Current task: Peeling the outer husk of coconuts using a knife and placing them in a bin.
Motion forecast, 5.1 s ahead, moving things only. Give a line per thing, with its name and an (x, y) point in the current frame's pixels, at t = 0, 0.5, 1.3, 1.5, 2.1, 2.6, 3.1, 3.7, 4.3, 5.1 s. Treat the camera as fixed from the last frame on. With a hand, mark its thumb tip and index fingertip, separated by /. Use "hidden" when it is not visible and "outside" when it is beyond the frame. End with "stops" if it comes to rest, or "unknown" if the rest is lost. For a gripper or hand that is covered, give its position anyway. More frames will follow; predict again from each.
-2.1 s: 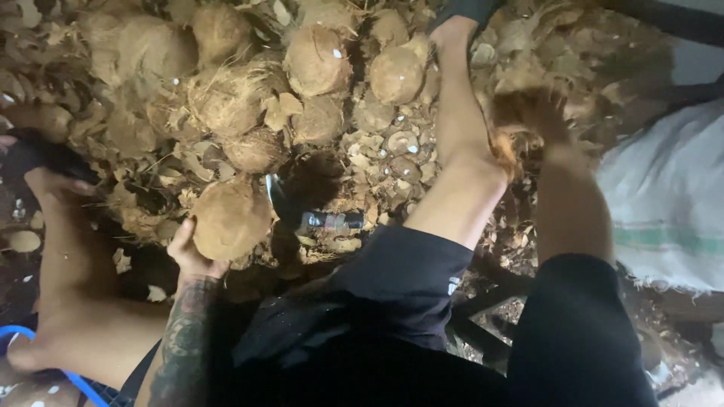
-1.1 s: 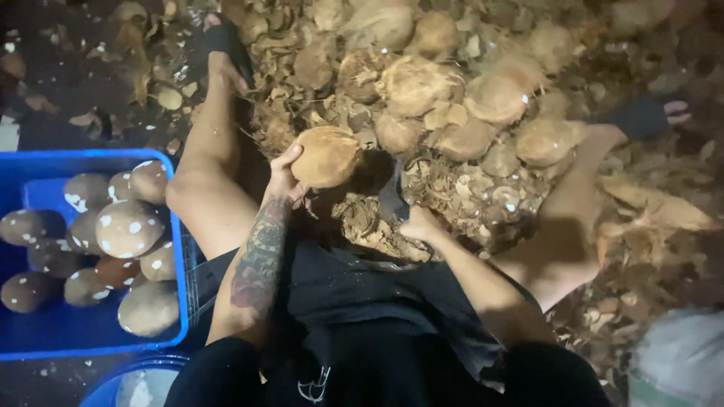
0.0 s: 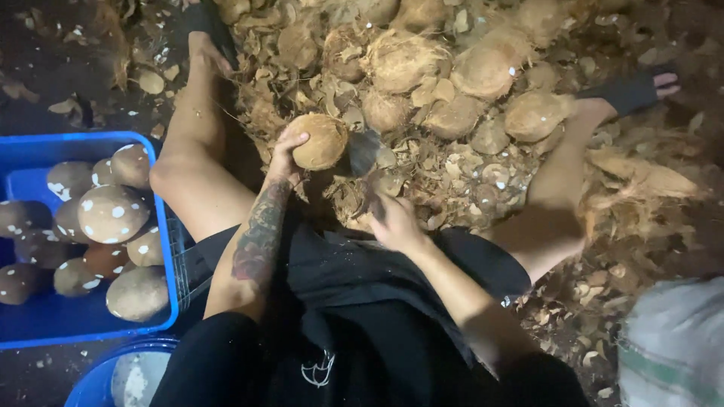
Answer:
brown coconut: (317, 141) (313, 142) (317, 151) (312, 153) (318, 143) (318, 139) (316, 145) (312, 137) (326, 152) (310, 147)
broad curved knife: (366, 170) (370, 170) (385, 199) (407, 162) (410, 165) (392, 182) (374, 184) (377, 173) (400, 183) (367, 195)
left hand: (308, 134)/(305, 111) (305, 134)/(301, 111) (294, 134)/(309, 110) (283, 125)/(313, 120) (297, 128)/(314, 121) (296, 129)/(313, 121) (293, 129)/(312, 122) (288, 124)/(306, 118) (320, 145)/(323, 125) (288, 123)/(312, 123)
right hand: (358, 197)/(359, 197) (364, 218)/(367, 226) (376, 231)/(378, 235) (384, 223)/(388, 233) (377, 236)/(380, 241) (377, 227)/(381, 235) (371, 234)/(373, 237) (368, 230)/(372, 232) (367, 243)/(370, 251) (363, 221)/(369, 229)

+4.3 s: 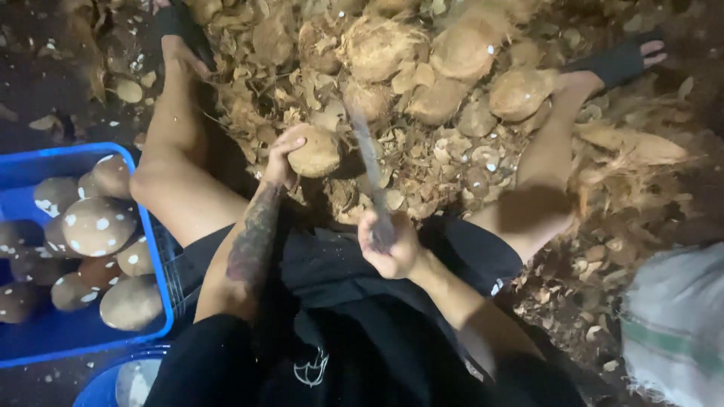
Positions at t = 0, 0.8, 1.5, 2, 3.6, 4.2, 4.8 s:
brown coconut: (312, 150) (296, 146) (292, 156) (284, 143) (286, 148) (291, 147) (277, 146)
broad curved knife: (372, 175) (348, 188) (359, 186) (365, 192) (337, 186) (367, 198) (355, 195)
left hand: (304, 143)/(306, 123) (271, 124)/(296, 122) (260, 128)/(289, 124) (251, 127)/(280, 122) (260, 131)/(279, 124) (252, 123)/(277, 126) (239, 122)/(258, 125)
right hand: (357, 238)/(361, 246) (354, 217)/(362, 223) (360, 219)/(375, 240) (361, 222)/(364, 226) (346, 220)/(351, 226) (356, 217)/(360, 222) (354, 220)/(364, 207)

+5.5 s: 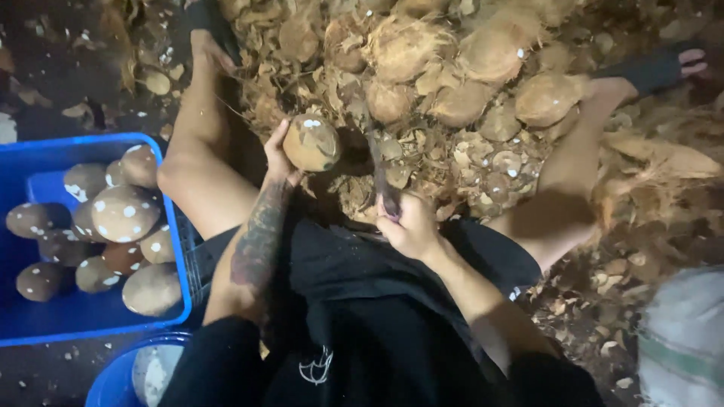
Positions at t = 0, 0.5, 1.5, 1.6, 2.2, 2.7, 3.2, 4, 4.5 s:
brown coconut: (311, 144) (308, 142) (305, 155) (300, 150) (298, 133) (308, 137) (308, 144) (306, 127) (315, 136)
broad curved knife: (381, 177) (374, 167) (391, 206) (383, 178) (368, 165) (353, 172) (370, 179) (340, 164) (453, 264)
left hand: (279, 121)/(304, 116) (286, 120)/(309, 118) (284, 115)/(302, 108) (275, 115)/(294, 109) (274, 115)/(295, 112) (289, 124)/(305, 120) (281, 116)/(303, 111) (278, 106)/(294, 100) (291, 107)/(303, 108)
right hand: (390, 210)/(394, 217) (382, 213)/(391, 217) (388, 220)/(393, 235) (391, 218)/(392, 231) (369, 209)/(382, 227) (364, 221)/(368, 226) (369, 208)/(378, 218) (356, 210)/(362, 214) (359, 220)/(365, 222)

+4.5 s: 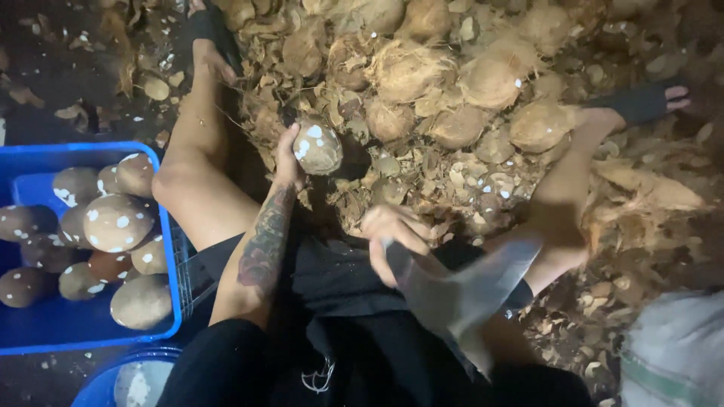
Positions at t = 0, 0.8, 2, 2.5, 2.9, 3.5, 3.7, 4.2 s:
brown coconut: (317, 148) (309, 155) (316, 152) (314, 154) (332, 162) (315, 150) (317, 159) (312, 159)
broad curved knife: (452, 288) (373, 198) (345, 193) (364, 208) (524, 248) (399, 185) (528, 295) (399, 175)
left hand: (295, 119)/(306, 120) (288, 125)/(313, 126) (300, 129)/(321, 130) (290, 132)/(306, 112) (318, 135)/(339, 142) (293, 125)/(322, 130) (302, 134)/(321, 138) (286, 130)/(311, 130)
right hand: (361, 239)/(367, 242) (374, 223)/(377, 239) (358, 235)/(361, 237) (357, 260)/(364, 270) (384, 272)/(387, 276) (388, 235)/(391, 230) (397, 247)/(405, 254) (380, 223)/(385, 223)

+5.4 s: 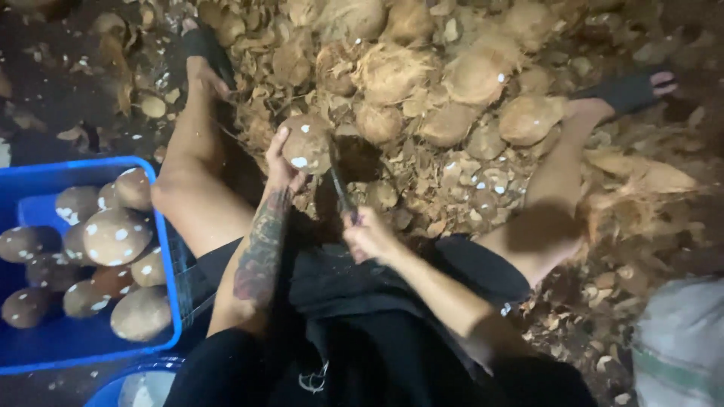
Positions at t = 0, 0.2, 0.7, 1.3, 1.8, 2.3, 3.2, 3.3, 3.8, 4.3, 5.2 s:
brown coconut: (307, 144) (301, 151) (303, 158) (309, 156) (306, 159) (307, 159) (306, 165) (307, 162) (306, 166) (302, 159) (315, 170)
broad curved knife: (340, 187) (331, 203) (340, 193) (359, 204) (346, 196) (349, 172) (393, 162) (451, 187) (399, 165) (368, 179) (354, 196)
left hand: (285, 128)/(302, 124) (279, 133)/(300, 128) (282, 131)/(307, 133) (293, 132)/(312, 137) (289, 135)/(310, 136) (289, 138)/(311, 139) (286, 139)/(303, 135) (295, 145)/(305, 141) (288, 140)/(304, 140) (280, 137)/(300, 135) (301, 139)/(318, 143)
right hand: (345, 238)/(350, 235) (321, 248)/(329, 245) (353, 230)/(356, 212) (356, 233)/(359, 238) (357, 227)/(358, 224) (360, 222)/(363, 218) (371, 216)/(375, 222) (367, 220)/(371, 226) (363, 222)/(365, 230) (358, 219)/(363, 222) (359, 232)/(367, 238)

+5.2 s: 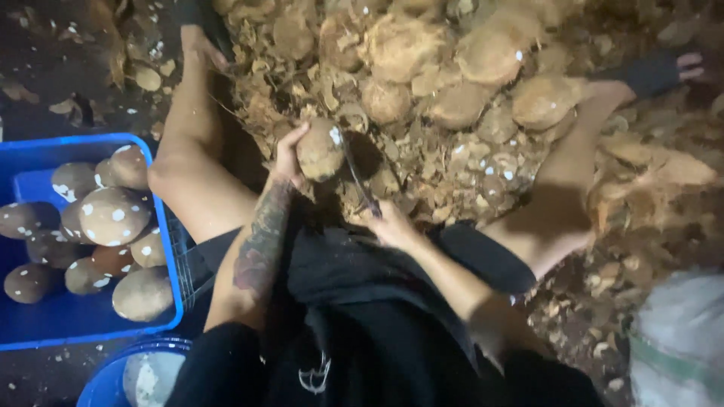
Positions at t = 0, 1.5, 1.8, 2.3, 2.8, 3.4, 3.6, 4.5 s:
brown coconut: (318, 149) (303, 127) (304, 137) (305, 118) (316, 124) (313, 128) (313, 136) (320, 143)
broad curved knife: (358, 179) (373, 205) (439, 140) (350, 172) (363, 195) (376, 181) (480, 198) (355, 182)
left hand: (303, 116)/(321, 120) (264, 112)/(295, 96) (275, 115)/(296, 113) (265, 101)/(304, 91) (285, 105)/(311, 102) (273, 103)/(311, 101) (289, 112)/(308, 112) (306, 120)/(314, 116)
right hand: (362, 216)/(370, 222) (365, 217)/(365, 215) (381, 207)/(383, 212) (366, 218)/(373, 217) (346, 249)/(352, 256) (376, 222)/(379, 227) (380, 228)/(389, 237) (355, 217)/(360, 222)

